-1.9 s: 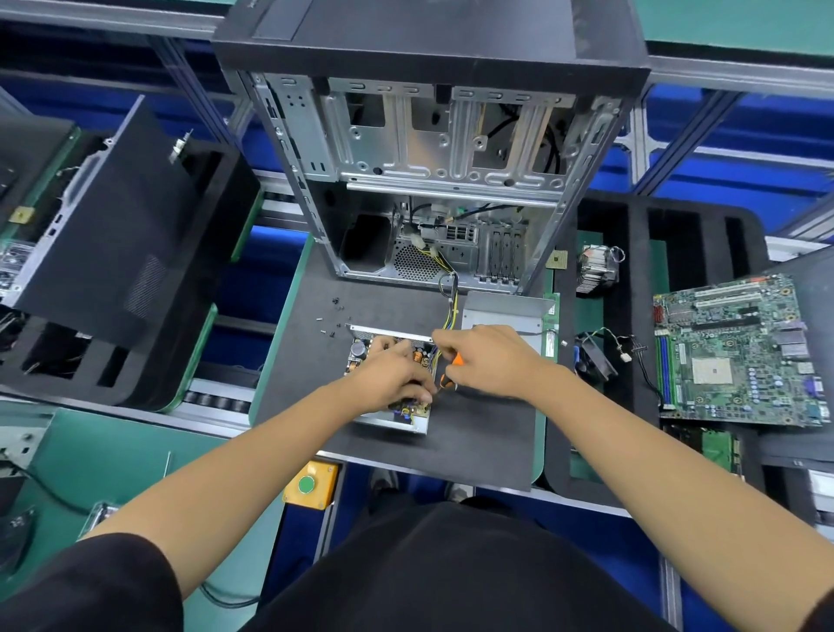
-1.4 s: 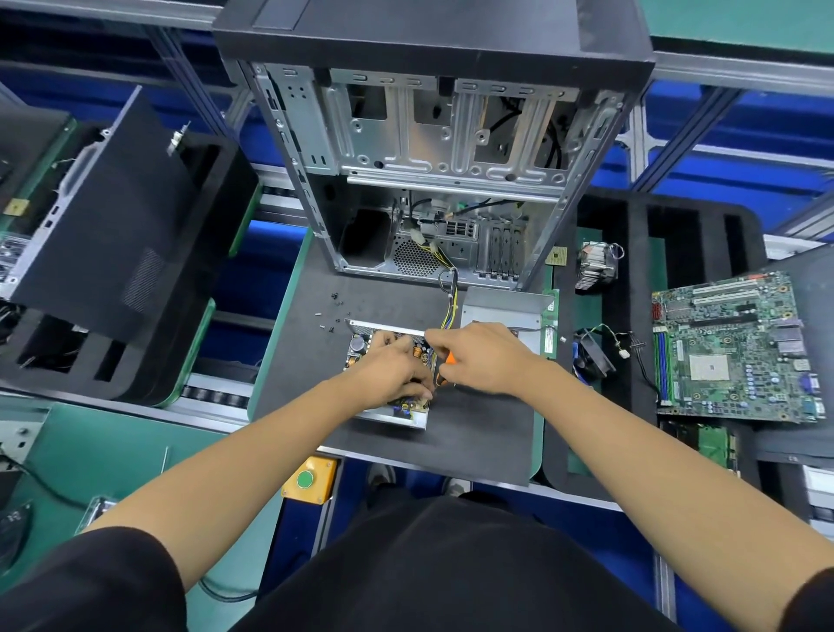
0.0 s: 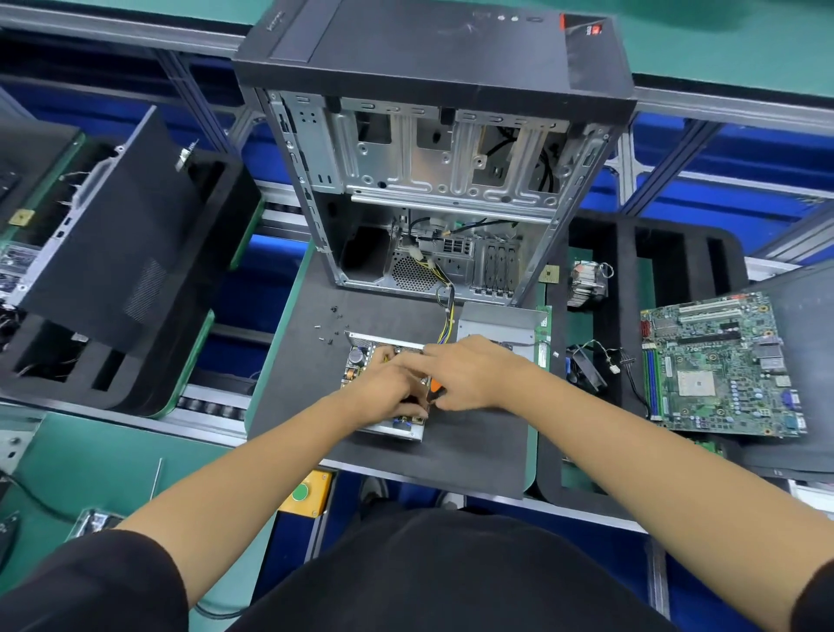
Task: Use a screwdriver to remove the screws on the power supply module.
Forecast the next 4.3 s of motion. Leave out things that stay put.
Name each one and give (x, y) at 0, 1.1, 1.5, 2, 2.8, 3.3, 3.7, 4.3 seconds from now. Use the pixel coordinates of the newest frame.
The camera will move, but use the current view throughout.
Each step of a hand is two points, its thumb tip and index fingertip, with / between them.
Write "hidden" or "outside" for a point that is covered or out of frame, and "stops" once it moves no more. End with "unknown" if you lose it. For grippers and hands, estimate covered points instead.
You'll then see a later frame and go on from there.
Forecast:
left hand: (428, 412)/(420, 402) (428, 409)/(418, 405) (428, 411)/(412, 404) (423, 398)/(423, 385) (436, 424)/(425, 410) (429, 417)/(425, 396) (419, 396)/(421, 401) (417, 411)/(417, 405)
right hand: (435, 393)/(409, 368) (425, 394)/(406, 369) (413, 387)/(418, 365) (420, 394)/(412, 376) (437, 404)/(422, 369) (423, 399)/(414, 379) (427, 395)/(414, 391) (420, 395)/(402, 378)

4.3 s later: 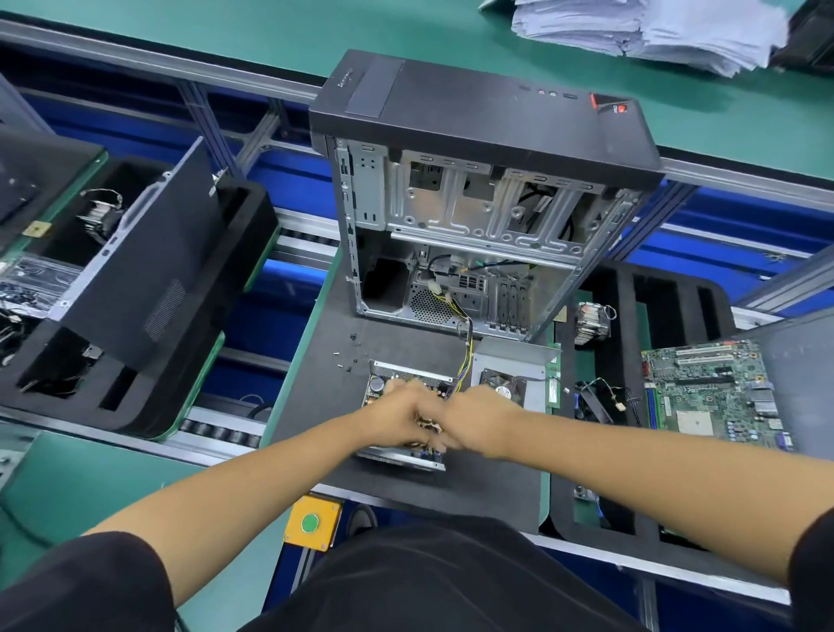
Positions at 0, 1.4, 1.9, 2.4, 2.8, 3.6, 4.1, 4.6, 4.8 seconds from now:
orange and black screwdriver: hidden hidden hidden hidden hidden hidden (480, 352) (501, 350) (506, 354)
left hand: (441, 441)/(440, 436) (429, 443)/(427, 446) (431, 437)/(436, 440) (431, 429)/(438, 426) (346, 346)/(348, 340) (364, 336)/(360, 342) (422, 363)/(422, 364) (438, 369)/(440, 371) (440, 374)/(443, 377)
right hand: (446, 425)/(429, 408) (442, 449)/(433, 443) (440, 439)/(430, 432) (428, 426)/(420, 412) (436, 435)/(432, 412) (446, 413)/(443, 405) (497, 347)/(498, 350) (519, 343)/(517, 347) (522, 344)/(522, 350)

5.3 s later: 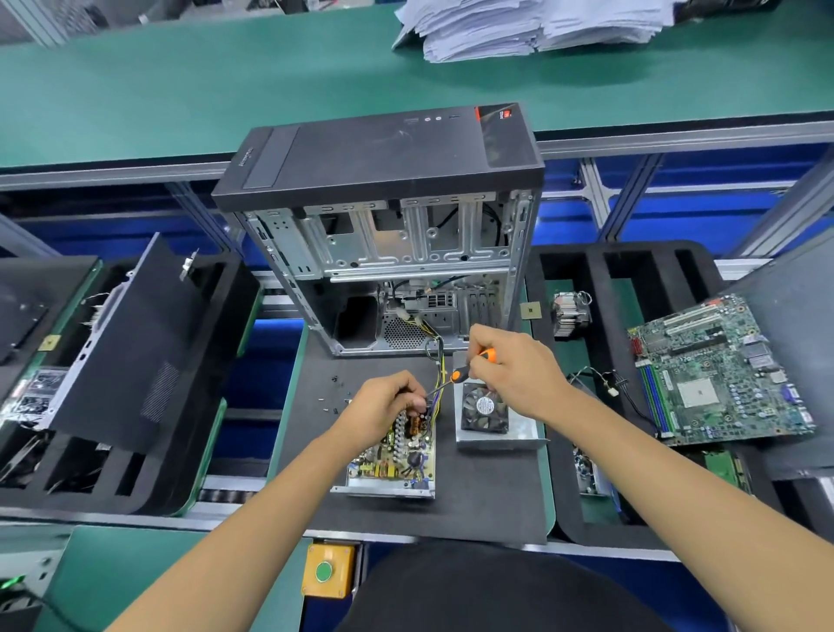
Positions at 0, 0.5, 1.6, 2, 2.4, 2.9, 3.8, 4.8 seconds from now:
orange and black screwdriver: (464, 371) (471, 370) (502, 392) (503, 395) (501, 397) (477, 406) (462, 404) (455, 404)
left hand: (414, 398)/(418, 402) (418, 398)/(428, 394) (455, 388)/(444, 396) (453, 403)/(451, 389) (457, 422)/(442, 414) (445, 408)/(439, 384) (447, 413)/(444, 391) (445, 416)/(441, 398)
right hand: (478, 362)/(478, 366) (488, 361)/(483, 363) (515, 382)/(516, 386) (517, 387)/(519, 390) (511, 388)/(515, 390) (482, 403)/(483, 401) (463, 403)/(465, 399) (454, 404)/(458, 397)

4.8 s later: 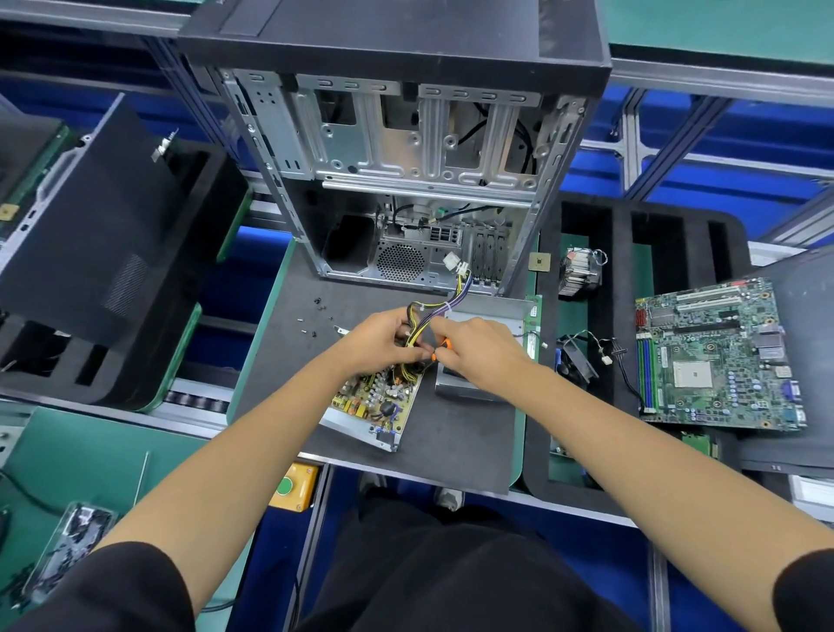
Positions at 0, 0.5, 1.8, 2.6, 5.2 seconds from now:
left hand: (429, 357)/(428, 337) (432, 371)/(430, 333) (425, 370)/(424, 357) (421, 362)/(421, 353) (425, 361)/(424, 350)
right hand: (440, 347)/(446, 339) (426, 357)/(409, 328) (416, 354)/(412, 348) (417, 347)/(424, 327) (407, 340)/(415, 329)

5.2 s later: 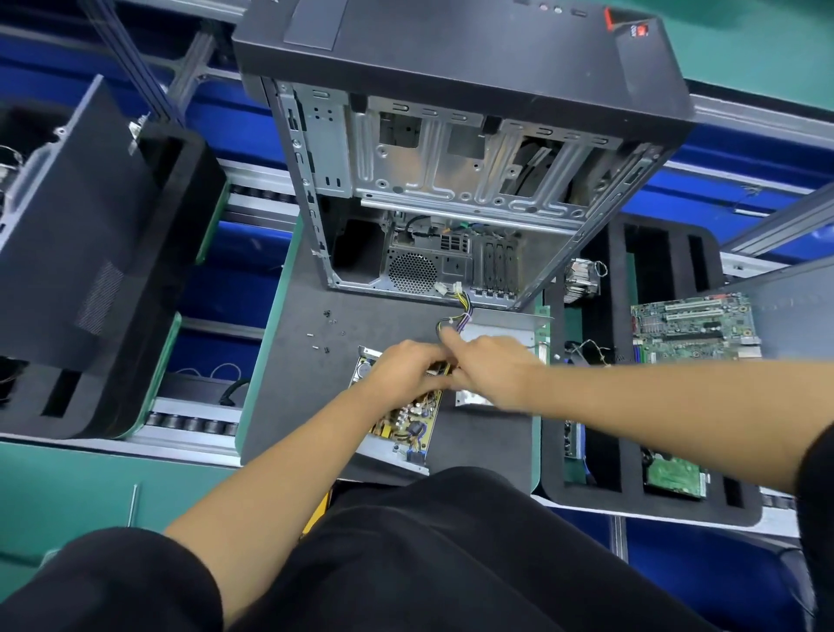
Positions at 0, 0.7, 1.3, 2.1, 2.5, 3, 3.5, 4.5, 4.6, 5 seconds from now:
orange and black screwdriver: hidden hidden hidden (453, 365) (498, 321) (491, 304) (472, 314) (493, 312) (495, 314) (501, 306)
power supply module with circuit board and cables: (400, 418) (402, 416) (397, 418) (397, 404) (405, 406) (410, 366) stops
left hand: (458, 382)/(455, 370) (455, 383)/(445, 373) (452, 384)/(452, 373) (396, 483)/(389, 442) (399, 390)/(412, 389) (420, 334)/(424, 323) (304, 364)/(306, 348) (337, 311)/(336, 316) (333, 293)/(333, 296) (408, 331)/(411, 327)
right hand: (446, 365)/(448, 350) (451, 369)/(445, 348) (455, 376)/(441, 355) (454, 361)/(457, 353) (501, 321)/(502, 319) (492, 307)/(501, 311) (477, 323)/(479, 318) (496, 311)/(502, 312) (503, 308)/(508, 311) (511, 296)/(519, 299)

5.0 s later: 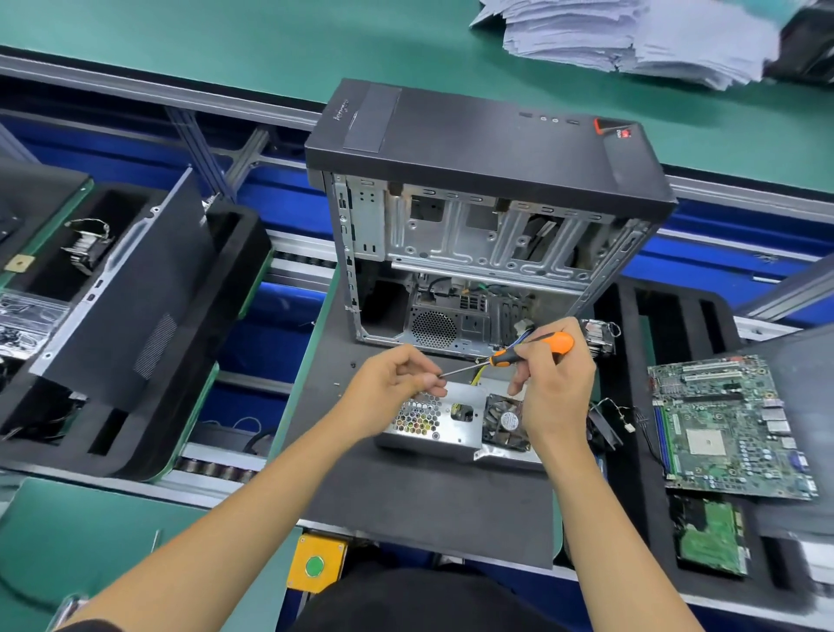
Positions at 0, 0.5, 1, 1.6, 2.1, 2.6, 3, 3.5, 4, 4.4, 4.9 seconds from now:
orange and black screwdriver: (515, 354) (523, 354) (523, 357) (559, 345) (554, 350) (537, 361) (524, 371) (519, 372) (515, 370) (525, 368) (522, 370)
left hand: (430, 379)/(432, 375) (438, 382)/(441, 381) (449, 379)/(449, 379) (467, 373)/(467, 377) (508, 391)/(474, 398) (499, 386)/(460, 380) (504, 391)/(459, 378) (497, 389)/(458, 382) (495, 388)/(459, 382) (487, 392)/(482, 395) (472, 385)/(478, 393)
right hand: (524, 346)/(531, 348) (528, 350)/(536, 348) (532, 358)/(532, 352) (566, 344)/(569, 337) (559, 345)/(567, 338) (545, 352)/(547, 347) (531, 367)/(529, 359) (526, 370)/(524, 363) (521, 368)/(520, 361) (537, 359)/(532, 355) (533, 359)/(532, 357)

